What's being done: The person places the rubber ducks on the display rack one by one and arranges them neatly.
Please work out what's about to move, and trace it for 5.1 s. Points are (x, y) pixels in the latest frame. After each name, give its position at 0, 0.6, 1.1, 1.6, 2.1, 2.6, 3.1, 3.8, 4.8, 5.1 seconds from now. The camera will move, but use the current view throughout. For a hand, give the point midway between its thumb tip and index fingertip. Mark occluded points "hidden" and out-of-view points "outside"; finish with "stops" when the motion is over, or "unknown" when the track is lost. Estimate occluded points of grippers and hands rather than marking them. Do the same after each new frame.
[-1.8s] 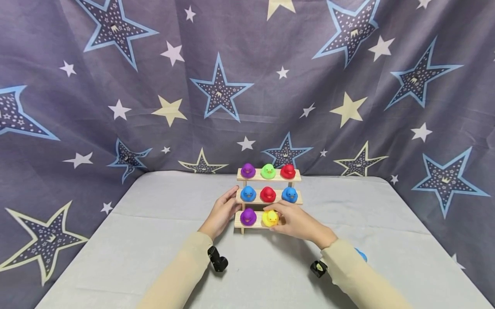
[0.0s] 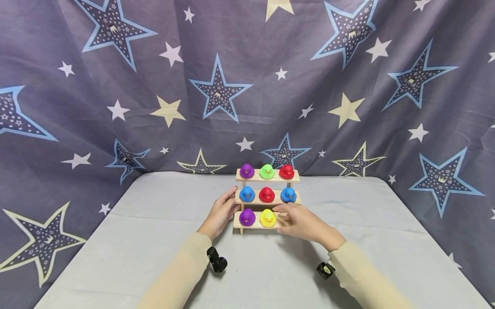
blue rubber duck: (356, 257) (356, 257) (356, 257) (356, 257) (355, 258) (355, 258) (355, 259) (358, 249) (342, 237) (329, 230)
right hand: (271, 219) (298, 223) (319, 233) (335, 249) (344, 260) (345, 260) (345, 260) (348, 251) (331, 238) (319, 231)

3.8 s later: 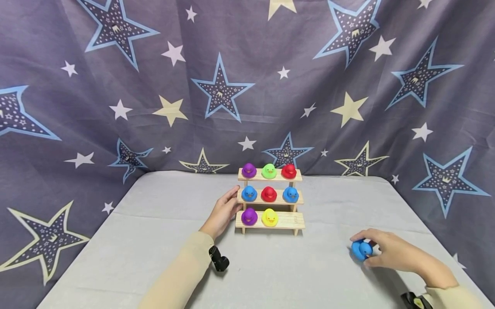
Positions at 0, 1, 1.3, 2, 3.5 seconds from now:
blue rubber duck: (361, 250) (345, 237) (331, 230) (302, 222) (293, 220)
right hand: (351, 251) (333, 238) (321, 231) (294, 222) (286, 219)

